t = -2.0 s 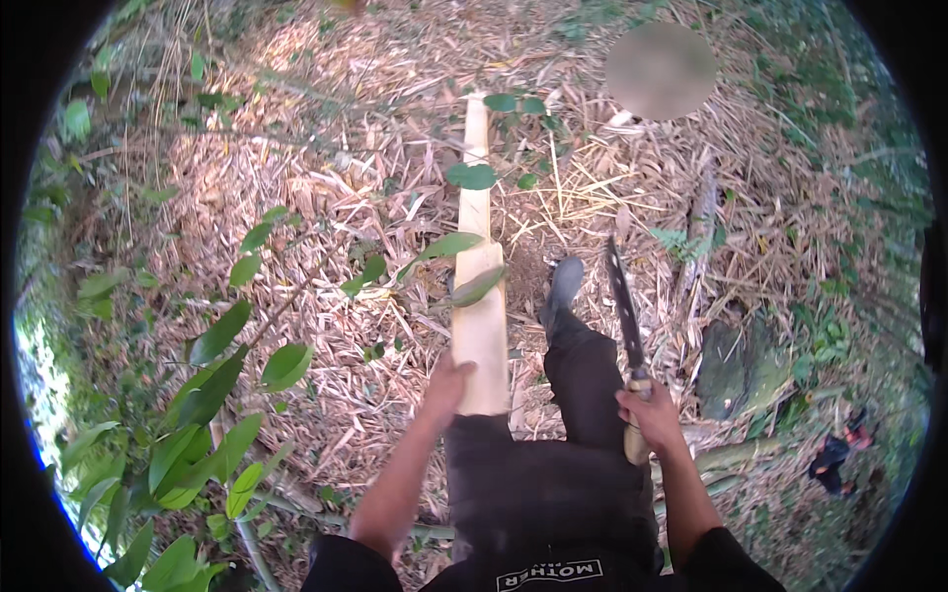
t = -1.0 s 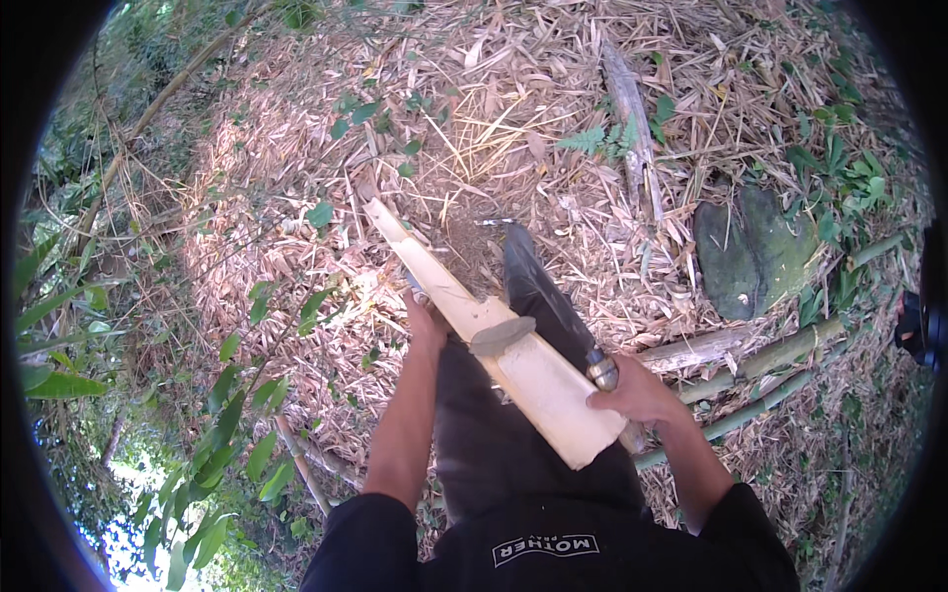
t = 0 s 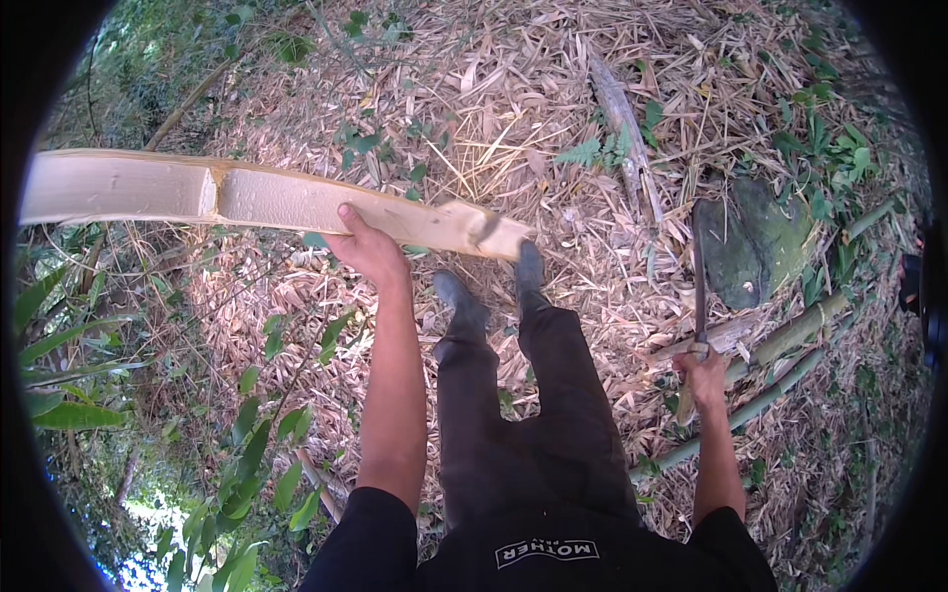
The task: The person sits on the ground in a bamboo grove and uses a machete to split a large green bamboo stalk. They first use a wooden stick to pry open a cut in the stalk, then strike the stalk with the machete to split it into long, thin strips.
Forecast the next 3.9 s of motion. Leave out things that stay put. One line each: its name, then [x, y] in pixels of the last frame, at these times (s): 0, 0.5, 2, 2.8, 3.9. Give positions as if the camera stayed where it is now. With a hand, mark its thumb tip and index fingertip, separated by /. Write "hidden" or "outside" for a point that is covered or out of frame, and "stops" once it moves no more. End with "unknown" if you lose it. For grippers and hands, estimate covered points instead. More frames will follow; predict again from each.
machete with wooden handle: [701, 303] [618, 220] [431, 227] [442, 227] [450, 219]
long split bamboo slat: [289, 200] [306, 210] [351, 275] [342, 330] [371, 303]
left hand: [345, 203]/[333, 201] [381, 220]/[369, 219] [392, 271]/[384, 265] [319, 348]/[293, 339] [323, 315]/[309, 308]
right hand: [684, 353]/[684, 356] [614, 289]/[616, 275] [461, 256]/[460, 244] [464, 252]/[465, 232] [458, 235]/[461, 225]

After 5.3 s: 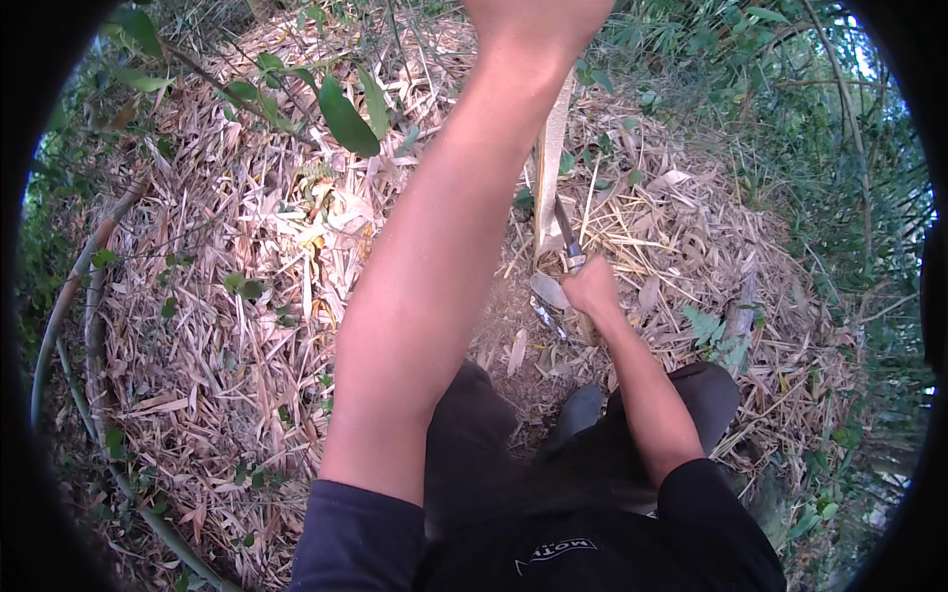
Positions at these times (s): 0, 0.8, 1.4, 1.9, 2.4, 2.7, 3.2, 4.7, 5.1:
machete with wooden handle: [572, 249] [618, 280] [593, 216] [597, 224] [580, 241] [875, 130] [575, 270] [581, 263] [563, 273]
long split bamboo slat: [555, 126] [782, 59] [650, 96] [594, 29] [598, 7] [562, 108] [566, 111] [585, 125] [460, 55]
right hand: [563, 273]/[573, 264] [597, 232]/[589, 248] [572, 250]/[570, 258] [581, 293]/[584, 288] [572, 292]/[578, 292] [798, 135]/[804, 120] [576, 293]/[580, 296] [649, 224]/[648, 215] [545, 301]/[544, 306]

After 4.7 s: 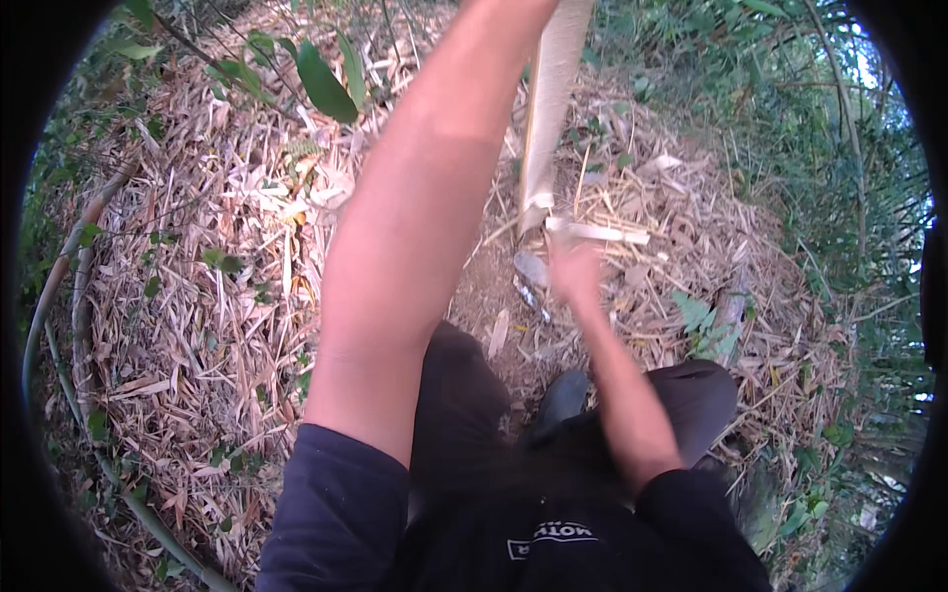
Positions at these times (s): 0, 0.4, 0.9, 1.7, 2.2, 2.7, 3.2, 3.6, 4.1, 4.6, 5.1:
machete with wooden handle: [560, 237] [546, 253] [535, 239] [554, 221] [565, 256] [536, 261] [524, 251] [509, 253] [533, 189] [574, 188] [562, 192]
long split bamboo slat: [555, 81] [432, 21] [385, 0] outside [339, 40] [271, 121] [257, 212] [285, 259] [495, 25] [539, 55] [477, 60]
right hand: [632, 196]/[631, 188] [526, 282]/[526, 287] [528, 281]/[542, 278] [529, 264]/[526, 271] [542, 270]/[536, 274] [511, 269]/[506, 276] [503, 269]/[497, 282] [500, 295]/[507, 306] [530, 270]/[542, 255] [555, 264]/[560, 267] [548, 265]/[551, 266]

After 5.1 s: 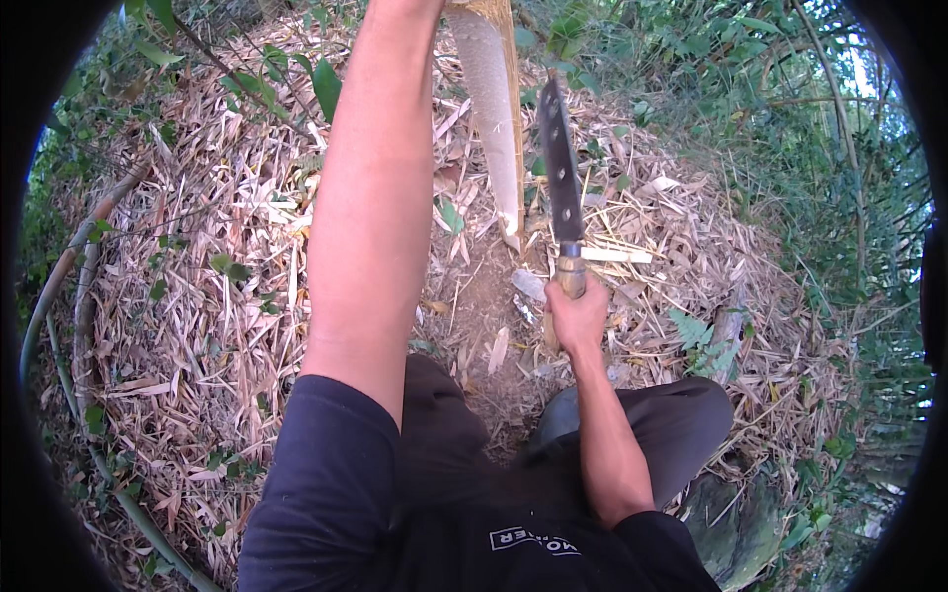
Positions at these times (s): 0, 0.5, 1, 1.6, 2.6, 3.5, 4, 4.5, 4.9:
machete with wooden handle: [566, 210] [562, 221] [548, 280] [546, 283] [537, 266] [553, 248] [542, 287] [614, 260] [736, 214]
long split bamboo slat: [489, 81] [474, 79] [507, 67] [520, 89] [523, 45] [514, 66] [346, 67] [231, 127] [359, 31]
right hand: [551, 281]/[554, 282] [553, 289]/[554, 287] [538, 320]/[548, 322] [538, 326]/[546, 329] [519, 311]/[522, 310] [527, 269]/[538, 265] [532, 307]/[546, 302] [604, 270]/[608, 277] [701, 219]/[697, 225]

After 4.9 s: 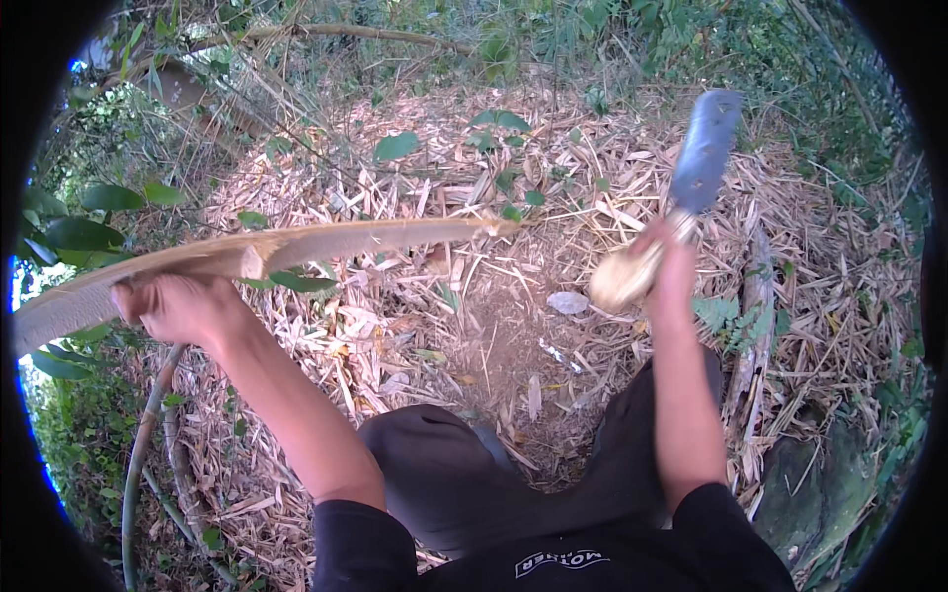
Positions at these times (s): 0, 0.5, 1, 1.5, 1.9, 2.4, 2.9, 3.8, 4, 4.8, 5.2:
machete with wooden handle: [689, 200] [489, 275] [461, 269] outside hidden hidden hidden hidden hidden hidden hidden
long split bamboo slat: [267, 252] [224, 294] [205, 291] [123, 155] [212, 35] [296, 2] [301, 5] hidden hidden hidden hidden
left hand: [114, 285]/[127, 257] [159, 306]/[146, 300] [126, 326]/[132, 269] [126, 122]/[126, 140] [252, 35]/[241, 51] [367, 25]/[321, 35] [380, 17]/[330, 27] unknown
right hand: [653, 224]/[650, 233] [491, 323]/[495, 324] [482, 333]/[497, 329] [478, 243]/[502, 195] unknown

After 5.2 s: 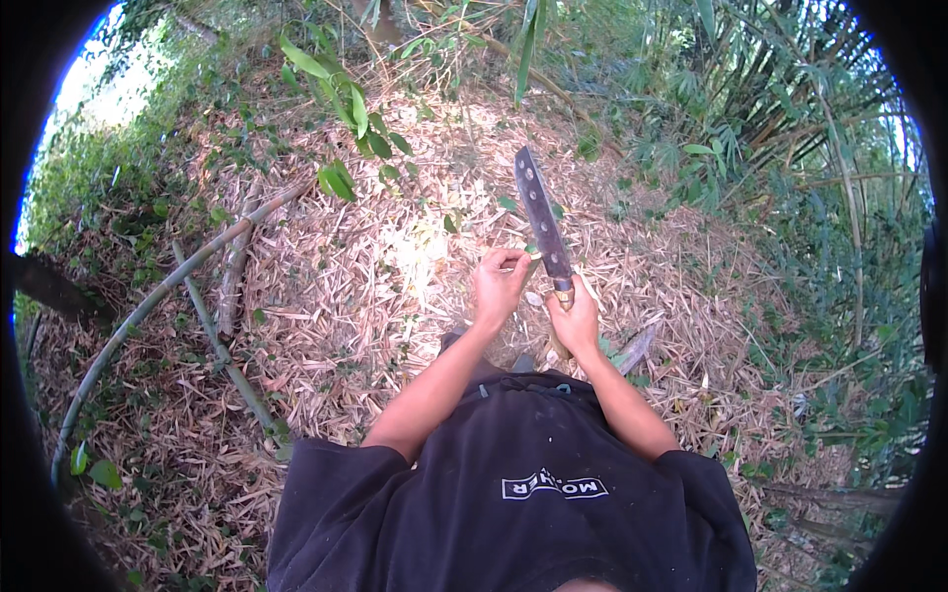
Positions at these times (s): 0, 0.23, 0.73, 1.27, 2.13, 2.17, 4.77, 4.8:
machete with wooden handle: [551, 249] [560, 239] [542, 245] [568, 197] [542, 255] [541, 256] [571, 212] [575, 214]
long split bamboo slat: [530, 253] [532, 259] [525, 259] [529, 249] [518, 285] [516, 284] [555, 247] [557, 250]
left hand: [527, 256]/[522, 254] [522, 259]/[518, 261] [517, 256]/[513, 262] [517, 251]/[513, 257] [522, 198]/[509, 197] [520, 201]/[506, 202] [500, 199]/[496, 206] [500, 197]/[496, 204]
right hand: [554, 295]/[562, 279] [560, 294]/[570, 279] [555, 296]/[566, 272] [573, 256]/[583, 246] [564, 304]/[570, 287] [564, 302]/[569, 285] [586, 231]/[593, 214] [587, 232]/[595, 213]

